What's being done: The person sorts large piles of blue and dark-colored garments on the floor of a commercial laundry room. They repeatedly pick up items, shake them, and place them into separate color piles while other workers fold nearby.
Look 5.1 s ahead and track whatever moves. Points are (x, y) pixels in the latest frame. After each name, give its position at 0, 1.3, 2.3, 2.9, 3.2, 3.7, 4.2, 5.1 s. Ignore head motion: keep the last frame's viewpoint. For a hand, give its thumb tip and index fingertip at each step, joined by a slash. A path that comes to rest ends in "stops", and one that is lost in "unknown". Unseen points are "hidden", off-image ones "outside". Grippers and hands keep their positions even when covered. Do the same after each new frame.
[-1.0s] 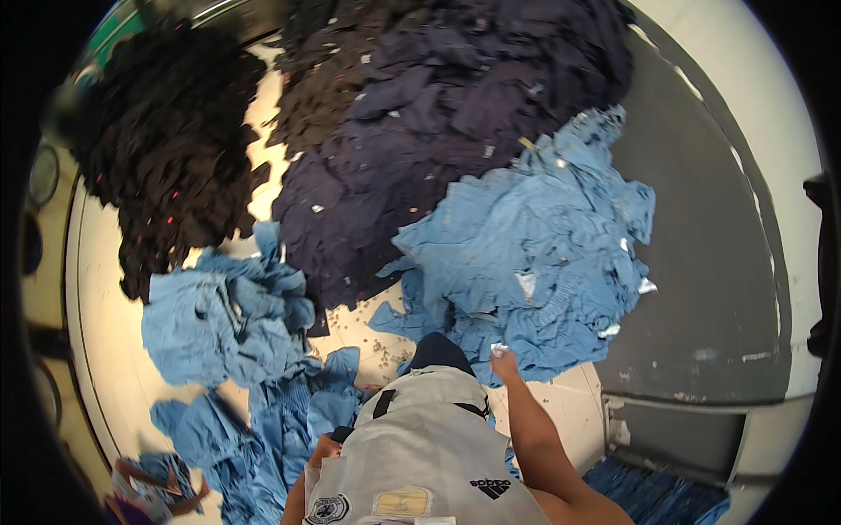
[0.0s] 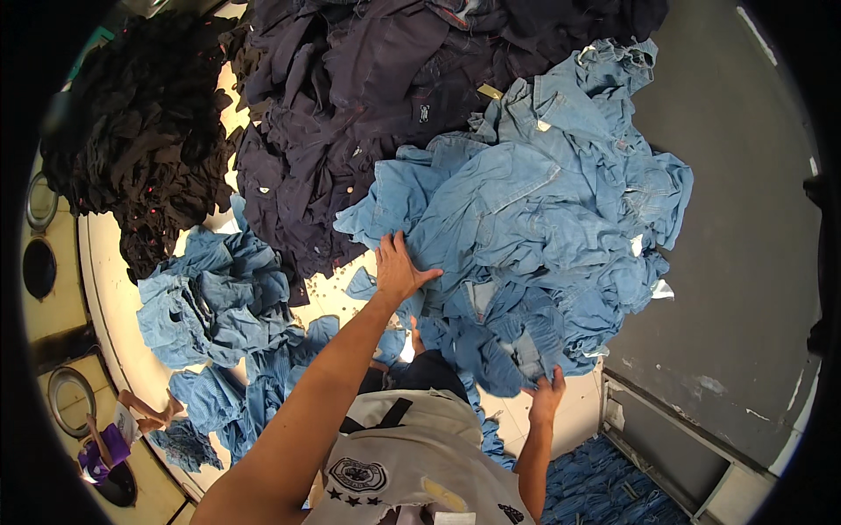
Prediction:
light blue elastic-waist jeans: (499, 341) (517, 265) (212, 401) (238, 424) (375, 404) (583, 413) (526, 339) hidden
light blue elastic-waist jeans: (493, 203) (493, 203) (493, 203) (493, 203) (493, 203) (469, 181) (462, 177) (266, 331)
left hand: (440, 273)/(398, 233) (465, 283)/(455, 266) (186, 444)/(185, 431) (267, 493)/(254, 470) (353, 398)/(362, 400) (510, 232)/(467, 217) (512, 257)/(493, 246) (211, 468)/(192, 444)
right hand: (543, 377)/(557, 364) (554, 332)/(558, 330) (313, 424)/(305, 423) (231, 441)/(234, 424) (403, 407)/(405, 390) (621, 500)/(626, 493) (546, 361)/(549, 356) (495, 315)/(490, 299)

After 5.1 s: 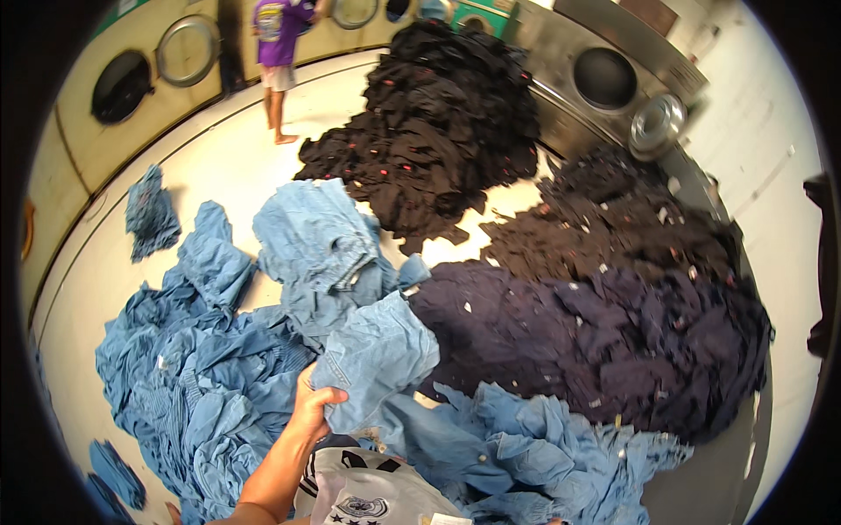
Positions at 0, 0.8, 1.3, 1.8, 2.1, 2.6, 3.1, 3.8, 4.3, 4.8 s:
light blue elastic-waist jeans: hidden (415, 334) (419, 333) (427, 340) (449, 336) (456, 321) (351, 270) (365, 172) (378, 93) (314, 237)
light blue elastic-waist jeans: (378, 361) (364, 338) (361, 336) (336, 300) (240, 235) (227, 276) (342, 270) (378, 185) (378, 93) (317, 255)
left hand: (338, 394)/(344, 359) (335, 364)/(333, 353) (364, 332)/(341, 315) (335, 256)/(315, 249) (341, 262)/(322, 234) (161, 206)/(166, 208) (339, 279)/(350, 267) (243, 193)/(228, 171) (227, 288)/(226, 286) (332, 246)/(314, 259)
right hand: (545, 505)/(542, 498) (390, 343)/(383, 344) (396, 329)/(392, 326) (462, 327)/(457, 327) (485, 323)/(482, 326) (490, 304)/(486, 309) (394, 247)/(385, 245) (352, 111)/(345, 116) (392, 72)/(393, 70) (428, 352)/(427, 358)

